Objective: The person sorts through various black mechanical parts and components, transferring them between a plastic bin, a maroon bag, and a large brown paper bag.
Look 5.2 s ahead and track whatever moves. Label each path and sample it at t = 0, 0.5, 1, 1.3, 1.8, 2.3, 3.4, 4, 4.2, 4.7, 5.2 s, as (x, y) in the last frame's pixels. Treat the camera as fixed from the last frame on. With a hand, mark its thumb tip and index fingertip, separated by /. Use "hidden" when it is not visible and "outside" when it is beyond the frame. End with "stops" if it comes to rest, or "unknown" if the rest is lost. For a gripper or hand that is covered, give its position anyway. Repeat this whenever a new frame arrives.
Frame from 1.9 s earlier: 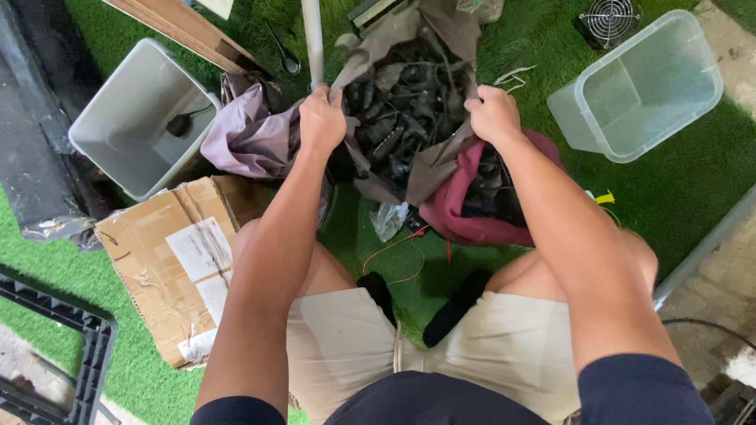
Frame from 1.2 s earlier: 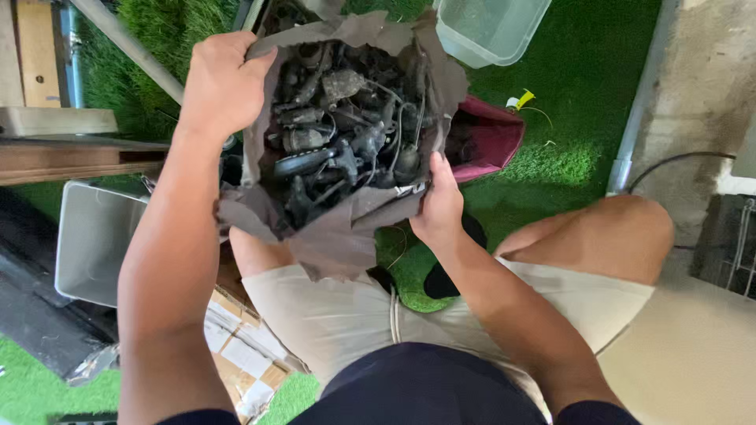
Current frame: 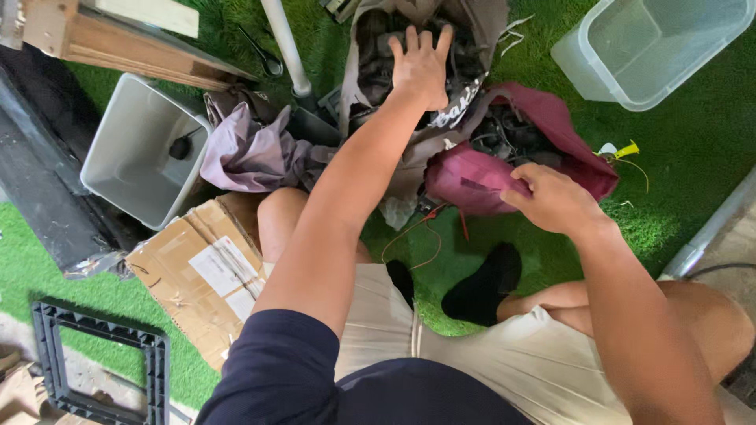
maroon tote bag: (520, 151) (507, 151) (507, 158) (495, 162) (503, 155) (514, 155) (509, 162) (525, 173) (527, 164) stops
tangled bunch of black parts: hidden (420, 55) (441, 62) (516, 81) (553, 148) (530, 141) (520, 154) stops
left hand: (434, 104)/(441, 25) (426, 83)/(428, 38) (432, 76)/(414, 22) (486, 94)/(492, 20) (535, 168)/(537, 128) (532, 183)/(560, 134) (415, 132)/(417, 129) (407, 167)/(372, 149) (399, 112)/(399, 73) (393, 125)/(421, 88) (386, 111)/(409, 72)
right hand: (504, 195)/(517, 175) (504, 222)/(497, 206) (517, 228)/(516, 195) (556, 186)/(587, 149) (601, 155)/(604, 153) (589, 160)/(605, 154) (584, 194)/(603, 171) (555, 180)/(569, 160) (494, 201)/(494, 175) (489, 195)/(486, 170) (509, 200)/(508, 174)

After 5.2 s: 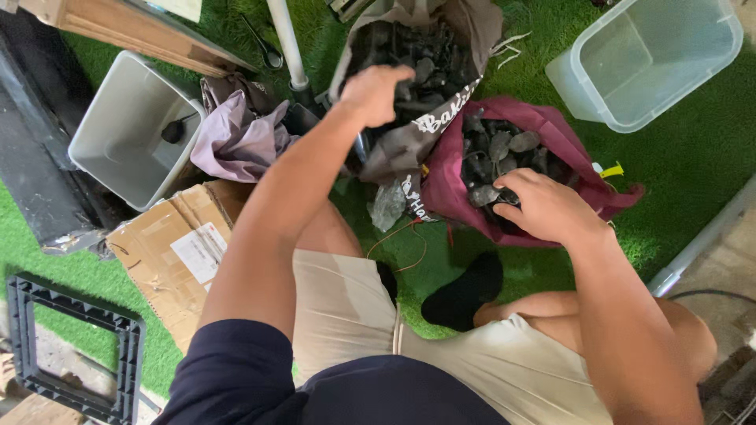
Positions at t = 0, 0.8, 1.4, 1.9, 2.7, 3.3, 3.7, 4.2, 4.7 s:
maroon tote bag: (517, 171) (517, 171) (507, 169) (505, 161) (502, 158) (502, 158) (502, 158) (502, 158) (506, 164)
bunch of dark gray mechanical parts: (408, 85) (472, 139) (525, 184) (512, 174) (504, 144) (504, 144) (504, 144) (504, 144) hidden
small bunch of black parts: hidden hidden hidden hidden hidden hidden hidden (422, 71) (541, 161)
right hand: (498, 209)/(499, 184) (546, 205)/(560, 179) (584, 199)/(594, 193) (617, 205)/(615, 211) (539, 182)/(547, 160) (495, 183)/(493, 158) (495, 182)/(493, 156) (534, 176)/(541, 149) (564, 190)/(607, 153)

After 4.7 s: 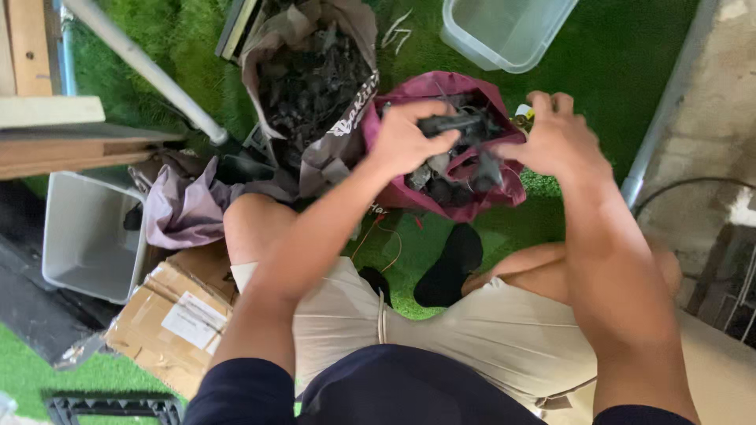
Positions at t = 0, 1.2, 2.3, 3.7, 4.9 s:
brown tote bag with white lettering: (311, 94) (311, 94) (311, 94) (311, 94) (299, 79)
maroon tote bag: (444, 144) (447, 144) (440, 139) (458, 152) (429, 138)
left hand: (446, 139)/(445, 117) (429, 139)/(421, 121) (423, 218)/(431, 185) (400, 90)/(404, 78) (301, 78)/(247, 43)
right hand: (498, 154)/(525, 100) (582, 119)/(582, 102) (483, 223)/(474, 224) (527, 133)/(537, 119) (442, 120)/(462, 81)

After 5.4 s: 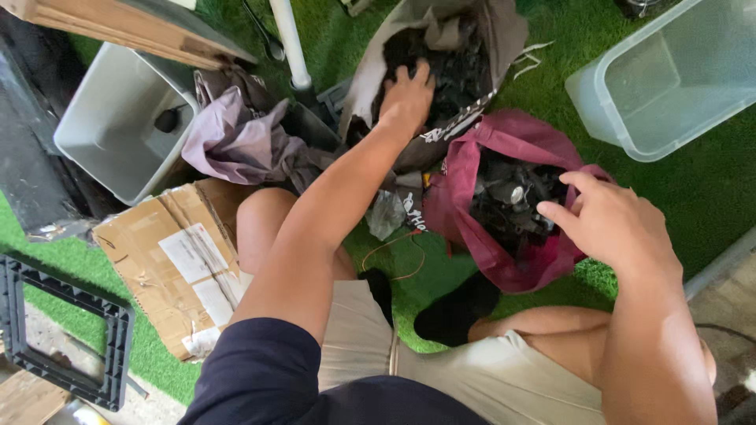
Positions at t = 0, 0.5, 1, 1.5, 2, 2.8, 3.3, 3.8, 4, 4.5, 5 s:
maroon tote bag: (517, 198) (513, 203) (530, 218) (553, 219) (571, 219) (541, 219) (568, 197) (589, 188) (600, 192) (593, 191) (583, 175)
bunch of black parts with stalks: hidden (406, 96) (436, 96) (623, 246) (586, 225) hidden hidden hidden hidden hidden hidden
left hand: (420, 106)/(429, 71) (405, 108)/(420, 82) (425, 97)/(441, 67) (562, 238)/(606, 233) (538, 215)/(579, 234) (463, 189)/(477, 169) (504, 155)/(498, 138) (481, 150)/(474, 141) (494, 174)/(502, 148) (491, 241)/(492, 236) (439, 79)/(433, 39)
right hand: (543, 204)/(565, 176) (546, 224)/(569, 182) (624, 219)/(636, 220) (713, 267)/(725, 250) outside (545, 237)/(539, 202) outside outside outside (582, 288)/(589, 276) (606, 210)/(617, 198)

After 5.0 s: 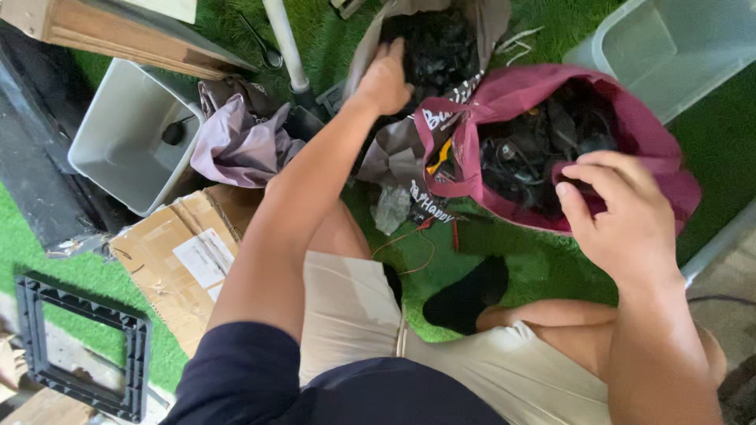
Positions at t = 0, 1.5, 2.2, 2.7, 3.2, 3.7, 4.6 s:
maroon tote bag: (558, 148) (558, 148) (558, 148) (542, 186) (535, 172) (531, 176) (560, 171)
bunch of black parts with tubular fitting: hidden (419, 59) (459, 95) (610, 168) (574, 167) (572, 173) (557, 171)
left hand: (414, 79)/(404, 42) (413, 82)/(420, 36) (450, 100)/(459, 51) (591, 179)/(628, 145) (554, 173)/(584, 140) (551, 178)/(589, 153) (543, 165)/(587, 139)
right hand: (569, 184)/(578, 171) (529, 205)/(531, 173) (567, 216)/(580, 183) (558, 234)/(568, 202) (559, 247)/(556, 236) (518, 213)/(525, 206) outside

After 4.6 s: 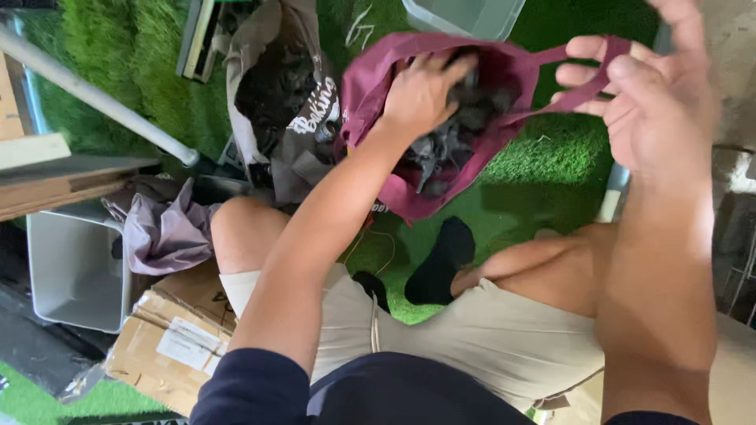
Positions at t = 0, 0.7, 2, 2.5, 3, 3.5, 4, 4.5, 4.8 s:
brown tote bag with white lettering: (283, 100) (283, 100) (283, 100) (256, 125) (220, 152) (253, 132) (235, 131) (244, 148) (241, 145)
maroon tote bag: (431, 118) (434, 109) (457, 116) (444, 95) (444, 95) (422, 114) (425, 89) stops
bunch of black parts with tubular fitting: (458, 112) (448, 97) hidden hidden hidden hidden hidden hidden hidden
glossy black elongated part: hidden hidden hidden hidden hidden hidden hidden (260, 148) (221, 140)
left hand: (448, 112)/(470, 70) (486, 169)/(491, 123) (421, 79)/(412, 50) (300, 170)/(293, 155) (307, 222)/(319, 202) (296, 167)/(300, 152) (271, 177)/(273, 166) (254, 160)/(241, 153) (217, 153)/(202, 137)
right hand: (623, 68)/(637, 5) (615, 58)/outside (611, 71)/(632, 50) (338, 207)/(323, 191) (322, 158)/(311, 141) (431, 114)/(445, 69) (282, 157)/(279, 137) (309, 177)/(302, 126) (303, 165)/(291, 147)

